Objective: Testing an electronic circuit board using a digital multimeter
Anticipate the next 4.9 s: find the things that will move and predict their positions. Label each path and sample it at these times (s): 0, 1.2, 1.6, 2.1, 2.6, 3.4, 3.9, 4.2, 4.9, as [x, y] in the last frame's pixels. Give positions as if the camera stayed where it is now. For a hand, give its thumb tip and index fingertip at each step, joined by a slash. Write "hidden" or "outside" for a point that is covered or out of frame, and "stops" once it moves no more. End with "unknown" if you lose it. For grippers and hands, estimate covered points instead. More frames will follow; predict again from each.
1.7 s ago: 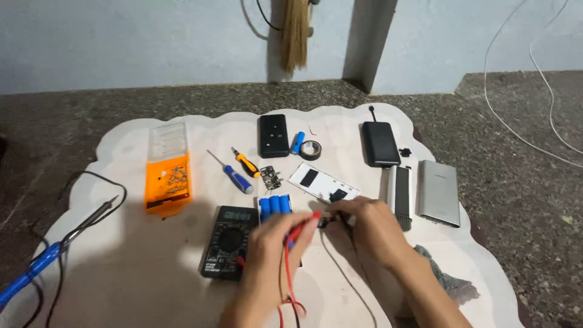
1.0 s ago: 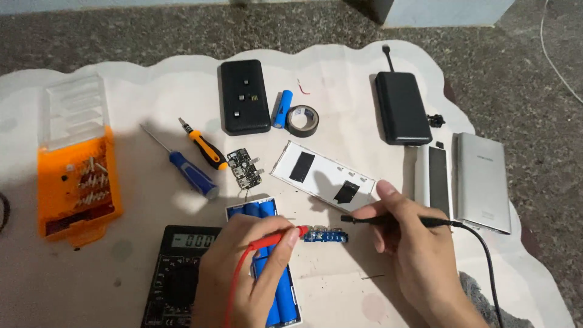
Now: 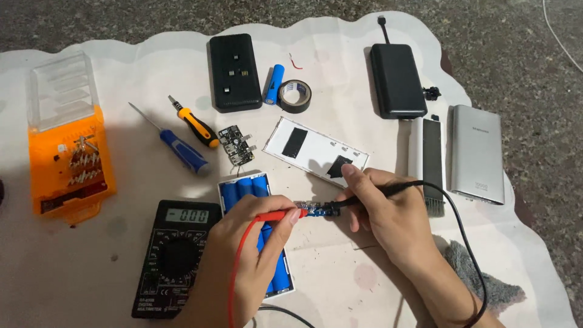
left hand: [294, 217]/[294, 206] [298, 220]/[297, 214] [291, 210]/[287, 204] [288, 207]/[287, 204] [288, 208]/[288, 203] [287, 207]/[287, 202] [289, 211]/[288, 203] [288, 210]/[287, 200] [284, 208]/[282, 200]
right hand: [345, 166]/[337, 206] [343, 167]/[336, 205] [348, 163]/[334, 198] [339, 167]/[330, 202] [337, 167]/[329, 201] [337, 169]/[331, 203] [337, 170]/[342, 217] [339, 165]/[332, 195] [341, 165]/[333, 197]

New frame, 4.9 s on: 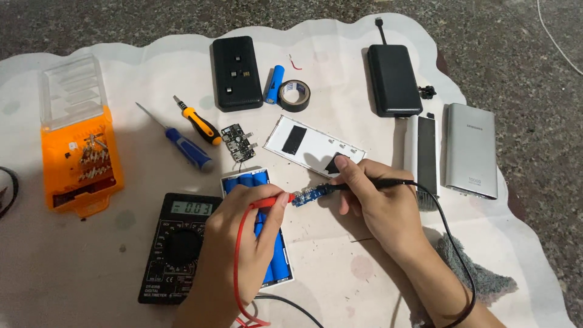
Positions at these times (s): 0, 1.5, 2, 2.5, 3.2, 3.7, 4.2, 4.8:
right hand: [338, 160]/[332, 191] [352, 155]/[339, 189] [347, 157]/[338, 188] [347, 158]/[338, 187] [346, 159]/[334, 189] [335, 166]/[329, 196] [356, 155]/[343, 182] [352, 156]/[340, 187]

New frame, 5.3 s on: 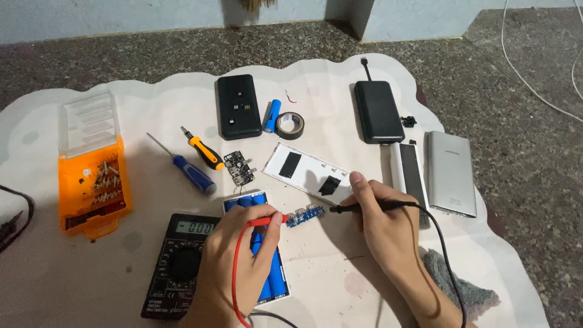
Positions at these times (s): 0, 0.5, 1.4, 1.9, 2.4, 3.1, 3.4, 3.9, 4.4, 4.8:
black multimeter probe: [373, 206] [371, 204] [373, 206] [371, 207] [371, 207] [364, 207] [362, 209] [359, 210] [359, 211] [356, 213]
right hand: [355, 174]/[343, 207] [352, 174]/[338, 207] [355, 176]/[341, 208] [356, 176]/[340, 209] [355, 177]/[341, 208] [344, 180]/[334, 209] [337, 185]/[331, 213] [332, 188]/[328, 213] [331, 188]/[332, 216] [326, 194]/[331, 222]

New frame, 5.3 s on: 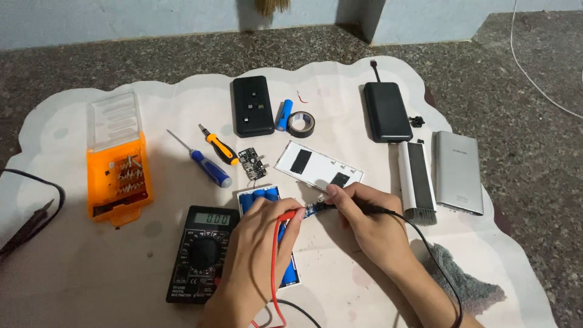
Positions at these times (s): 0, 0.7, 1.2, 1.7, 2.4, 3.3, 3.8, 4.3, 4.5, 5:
black multimeter probe: [361, 208] [359, 208] [359, 209] [364, 206] [360, 208] [358, 208] [374, 200] [367, 203] stops
right hand: [332, 189]/[328, 210] [332, 189]/[330, 210] [332, 189]/[330, 210] [336, 184]/[333, 209] [332, 187]/[330, 211] [332, 188]/[327, 207] [350, 176]/[344, 202] [343, 181]/[338, 206] stops

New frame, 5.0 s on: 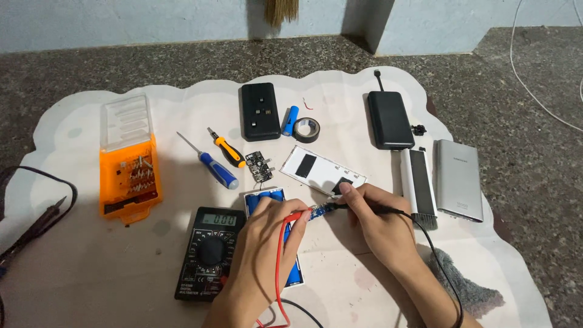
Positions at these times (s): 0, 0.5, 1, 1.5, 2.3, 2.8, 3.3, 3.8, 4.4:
red multimeter probe: [295, 217] [284, 213] [284, 213] [284, 212] [285, 213] [287, 219] [305, 219] [306, 213] [294, 216]
black multimeter probe: [368, 209] [373, 206] [371, 207] [368, 211] [357, 217] [359, 213] [363, 208] [366, 206] [360, 212]
left hand: [307, 215]/[306, 209] [294, 212]/[291, 209] [295, 211]/[292, 209] [294, 211]/[292, 209] [296, 211]/[292, 208] [298, 213]/[288, 224] [303, 223]/[302, 225] [298, 221]/[301, 223] [299, 213]/[291, 218]
right hand: [344, 187]/[340, 213] [347, 183]/[341, 207] [347, 184]/[341, 209] [342, 189]/[341, 212] [329, 197]/[325, 220] [334, 193]/[330, 217] [339, 188]/[338, 205] [339, 190]/[339, 204] [334, 196]/[336, 219]

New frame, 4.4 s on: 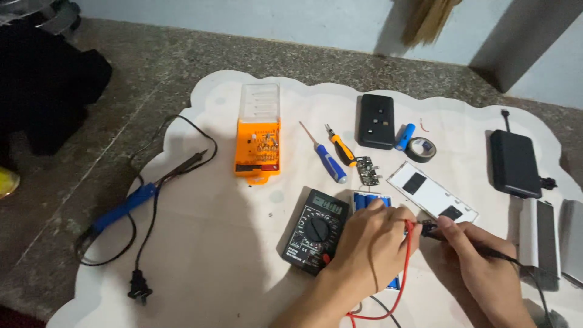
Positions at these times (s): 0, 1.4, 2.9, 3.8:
red multimeter probe: [410, 224] [479, 250] [490, 232] [485, 228]
black multimeter probe: [469, 245] [470, 236] [496, 228] [493, 222]
left hand: [419, 223]/[406, 226] [255, 128]/[256, 135] [312, 147]/[311, 155] [415, 229]/[416, 213]
right hand: [442, 220]/[437, 243] [440, 233]/[441, 235] [490, 206]/[461, 209] [475, 204]/[456, 201]

